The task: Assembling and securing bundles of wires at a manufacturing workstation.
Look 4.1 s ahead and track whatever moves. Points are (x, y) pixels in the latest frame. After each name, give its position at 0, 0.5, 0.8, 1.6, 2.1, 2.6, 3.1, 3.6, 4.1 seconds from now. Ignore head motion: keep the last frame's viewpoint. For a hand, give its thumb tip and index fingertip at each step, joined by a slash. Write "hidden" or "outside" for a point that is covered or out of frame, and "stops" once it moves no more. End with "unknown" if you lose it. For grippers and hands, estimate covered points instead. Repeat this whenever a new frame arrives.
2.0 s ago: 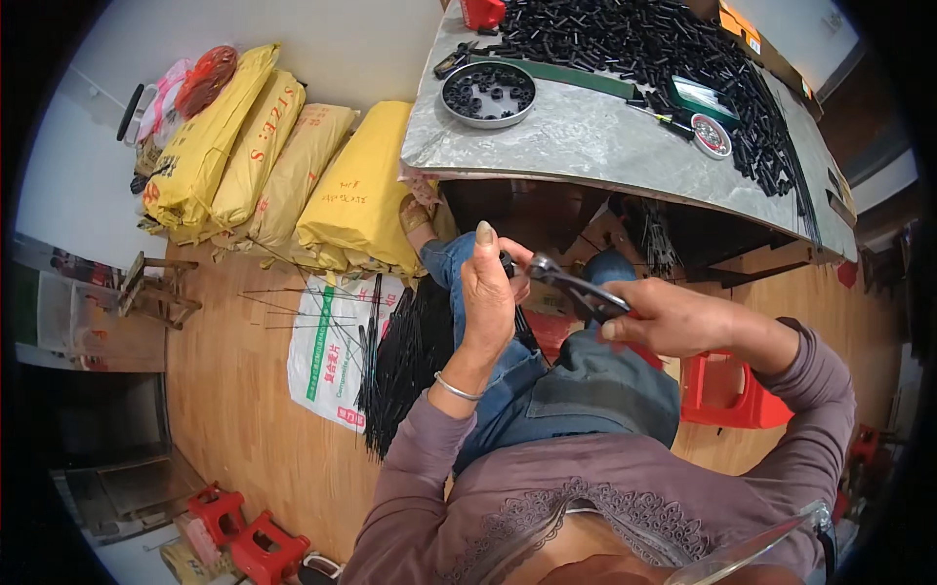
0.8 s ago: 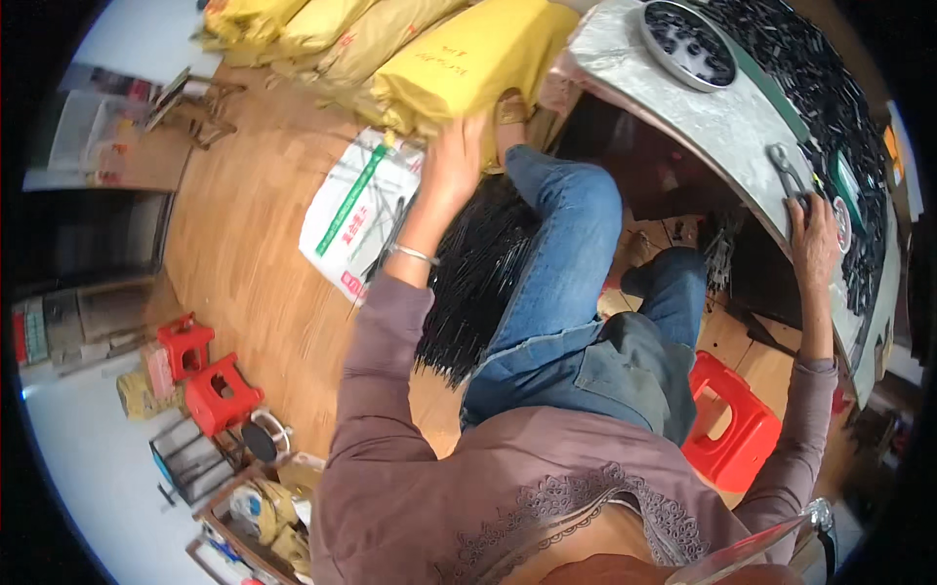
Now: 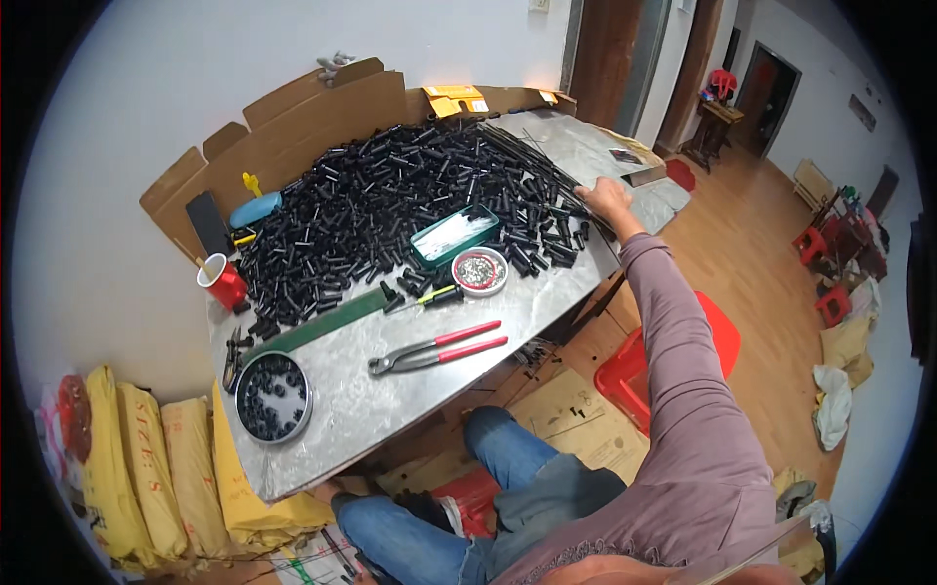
bundle of black umbrella ribs: (564, 178) (585, 163) (584, 165) (587, 160) (601, 60) (400, 262) (414, 231) (390, 259) (398, 235)
left hand: (374, 571)/(359, 563) (343, 553)/(333, 546) (335, 533)/(333, 530) (335, 557)/(340, 562) (291, 511)/(299, 510) (337, 266)/(379, 246) (405, 160)/(405, 176) (358, 115)/(375, 134) (364, 136)/(398, 158)
right hand: (581, 191)/(596, 189) (592, 163)/(594, 162) (599, 169)/(598, 170) (600, 166)/(599, 168) (612, 59)/(611, 61) (443, 276)/(453, 246) (460, 307)/(454, 290) (594, 195)/(598, 197) (596, 143)/(598, 145)

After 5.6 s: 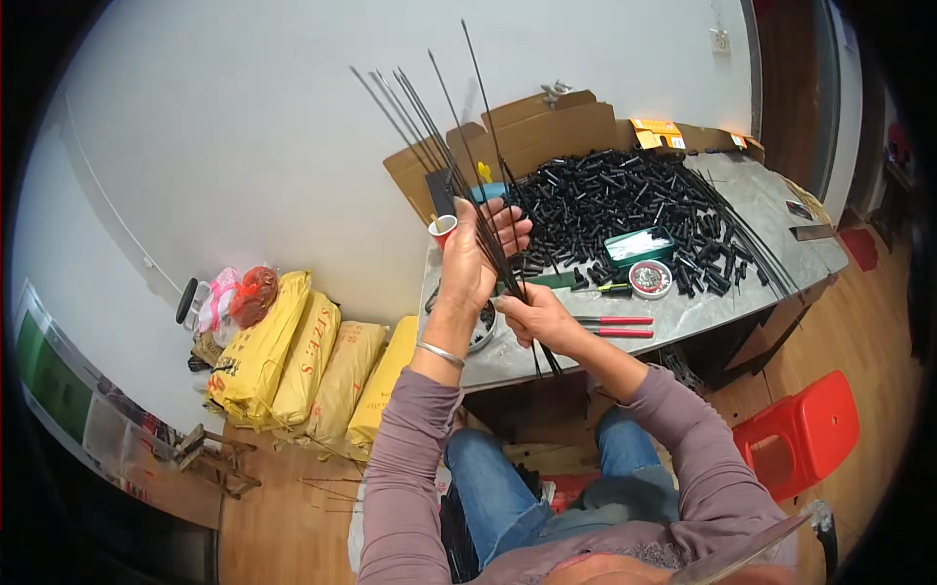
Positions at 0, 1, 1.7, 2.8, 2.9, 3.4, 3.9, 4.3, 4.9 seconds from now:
bundle of black umbrella ribs: (492, 252) (581, 234) (526, 254) (523, 303) (529, 298) (546, 306) (538, 332) (537, 310) (541, 316)
left hand: (463, 202)/(502, 203) (407, 199)/(422, 190) (516, 208)/(530, 204) (521, 345)/(536, 338) (534, 342)/(547, 335) (566, 346)/(567, 336) (548, 376)/(534, 312) (540, 304)/(549, 293) (538, 298)/(548, 291)
right hand: (498, 299)/(503, 308) (579, 245)/(583, 261) (591, 298)/(593, 299) (547, 292)/(533, 281) (552, 275)/(533, 257) (525, 262)/(510, 263) (523, 339)/(514, 345) (548, 347)/(528, 323) (633, 243)/(634, 239)

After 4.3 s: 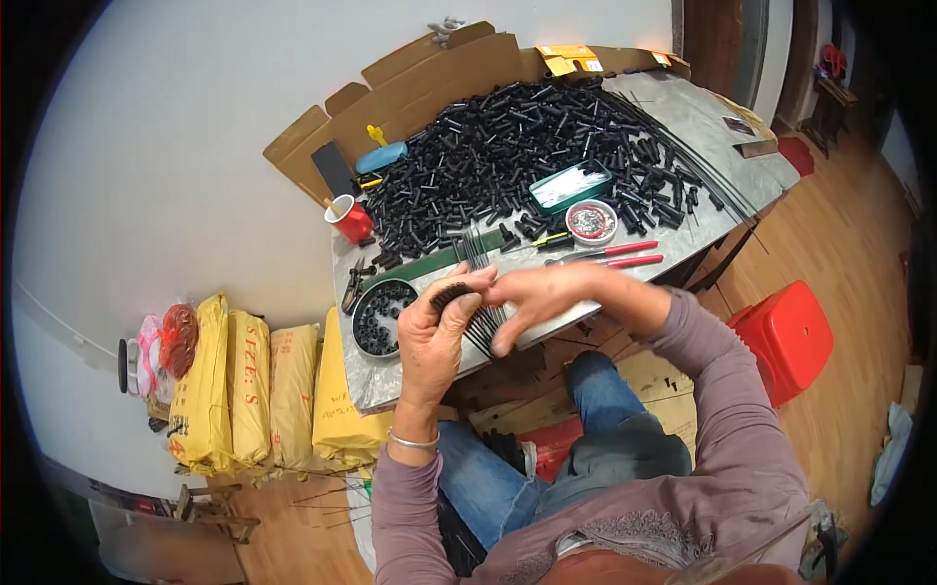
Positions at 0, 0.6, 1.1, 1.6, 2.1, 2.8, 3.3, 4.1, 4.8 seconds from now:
bundle of black umbrella ribs: (476, 304) (482, 308) (483, 316) (485, 316) (488, 320) (485, 323) (492, 327) (508, 311) (514, 315)
thin silver tie wire: hidden hidden (492, 266) (496, 263) (515, 258) (502, 265) (486, 271) (484, 239) (493, 188)
left hand: (477, 297)/(487, 278) (473, 286)/(483, 273) (472, 283)/(481, 271) (472, 279)/(483, 270) (493, 290)/(498, 272) (490, 300)/(484, 267) (501, 308)/(494, 275) (538, 347)/(512, 296) (539, 348)/(498, 285)
right hand: (497, 337)/(466, 308) (566, 181)/(567, 177) (500, 263)/(496, 256) (517, 266)/(491, 261) (505, 269)/(500, 265) (487, 286)/(488, 263) (472, 292)/(477, 267) (491, 185)/(491, 186) (484, 205)/(484, 197)

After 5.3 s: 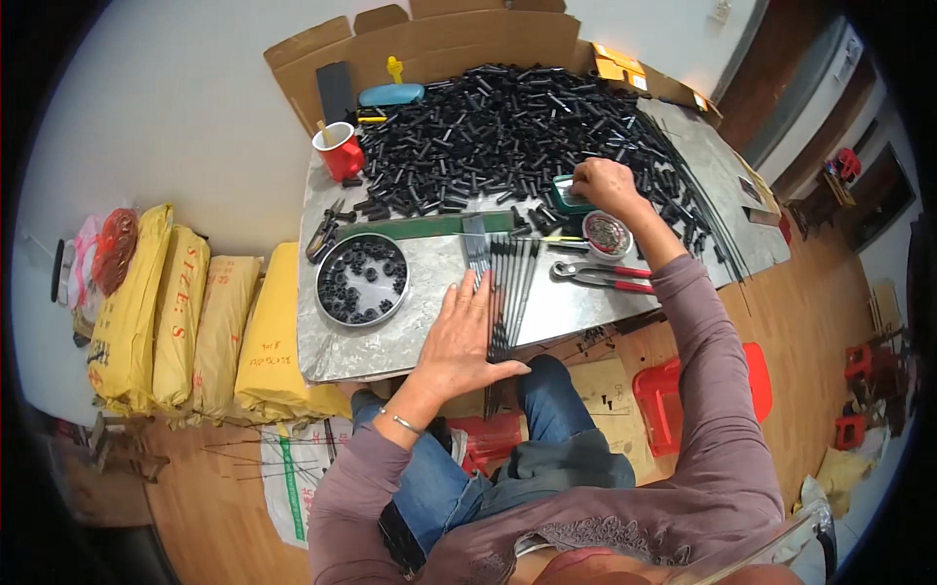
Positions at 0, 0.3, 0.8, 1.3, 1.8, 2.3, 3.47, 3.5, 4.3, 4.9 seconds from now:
bundle of black umbrella ribs: (502, 307) (508, 326) (511, 324) (512, 322) hidden hidden (510, 324) stops
thin silver tie wire: (520, 238) (551, 268) (598, 279) (580, 237) hidden hidden (573, 233) (573, 233) (578, 254) (581, 271)
thin silver tie wire: hidden hidden hidden (497, 206) (494, 204) (487, 204) (470, 208) (470, 208) (476, 220) (476, 220)
right hand: (578, 189)/(582, 185) (588, 172)/(591, 169) (595, 182)/(599, 179) (518, 208)/(509, 202) (516, 207)/(509, 203) (508, 203)/(502, 199) (494, 201)/(486, 189) (497, 199)/(488, 188) (598, 189)/(601, 186) (600, 180)/(606, 179)

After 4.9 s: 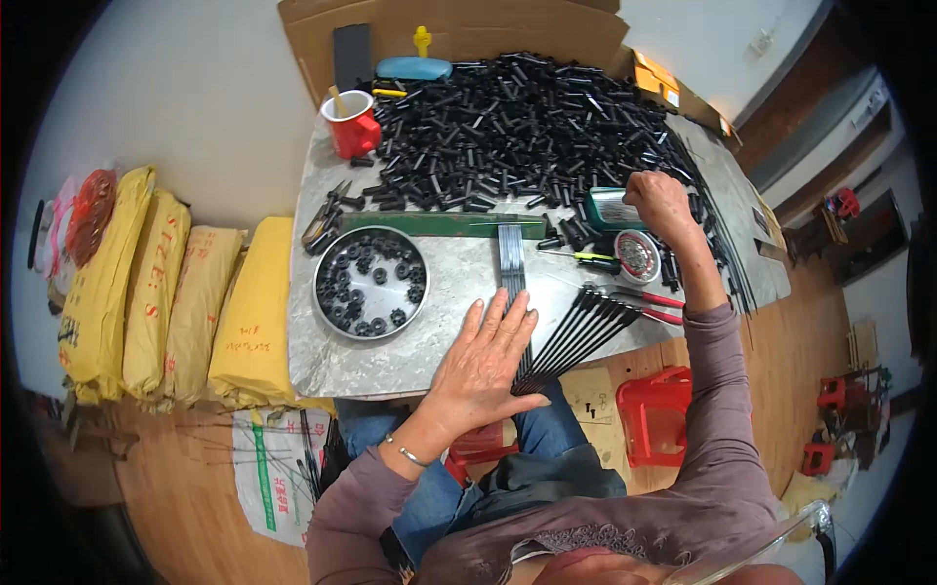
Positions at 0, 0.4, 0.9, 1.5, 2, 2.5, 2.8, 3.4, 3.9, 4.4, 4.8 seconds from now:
bundle of black umbrella ribs: (536, 351) (537, 349) (536, 356) hidden hidden hidden hidden (535, 357) (543, 344) (412, 400) (499, 491)
thin silver tie wire: (615, 297) (614, 298) (627, 298) hidden hidden hidden hidden (638, 293) (603, 282) hidden hidden
thin silver tie wire: (498, 224) (498, 224) (498, 224) (498, 224) (498, 224) (498, 224) (498, 224) (498, 224) (385, 152) hidden hidden
thin silver tie wire: hidden (572, 195) (537, 218) (536, 217) (535, 216) (533, 216) (530, 215) (504, 215) (430, 167) hidden hidden
right hand: (632, 196)/(637, 196) (593, 197)/(588, 193) (557, 217)/(550, 212) (557, 218)/(551, 212) (558, 217)/(549, 212) (555, 216)/(548, 212) (555, 213)/(547, 208) (530, 210)/(522, 203) (521, 286)/(497, 268) (504, 471)/(479, 466) (525, 505)/(519, 505)

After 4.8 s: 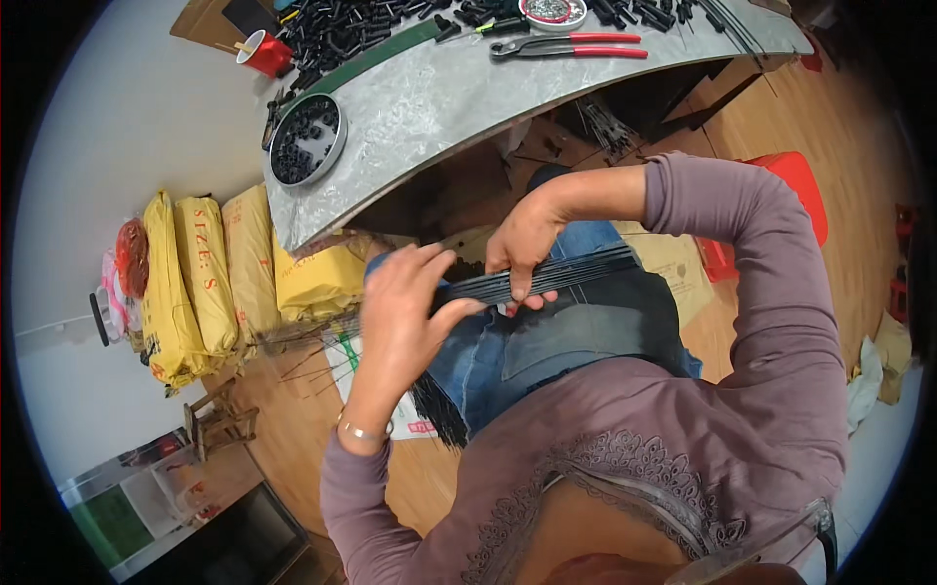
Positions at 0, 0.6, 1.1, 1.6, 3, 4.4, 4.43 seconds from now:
bundle of black umbrella ribs: (476, 290) (397, 198) (437, 233) (458, 252) (527, 286) (542, 224) (546, 224)
thin silver tie wire: hidden hidden hidden (439, 220) (486, 209) (523, 187) (525, 186)
thin silver tie wire: hidden hidden hidden (428, 221) (484, 209) (523, 167) (525, 166)
left hand: (471, 304)/(451, 271) (413, 180)/(431, 201) (451, 234)/(467, 233) (467, 238)/(482, 230) (498, 225)/(509, 201) outside outside
right hand: (520, 306)/(519, 309) (511, 348)/(492, 325) (507, 315)/(508, 308) (538, 342)/(534, 333) (535, 187)/(537, 179) (515, 206)/(498, 213) (519, 206)/(503, 211)

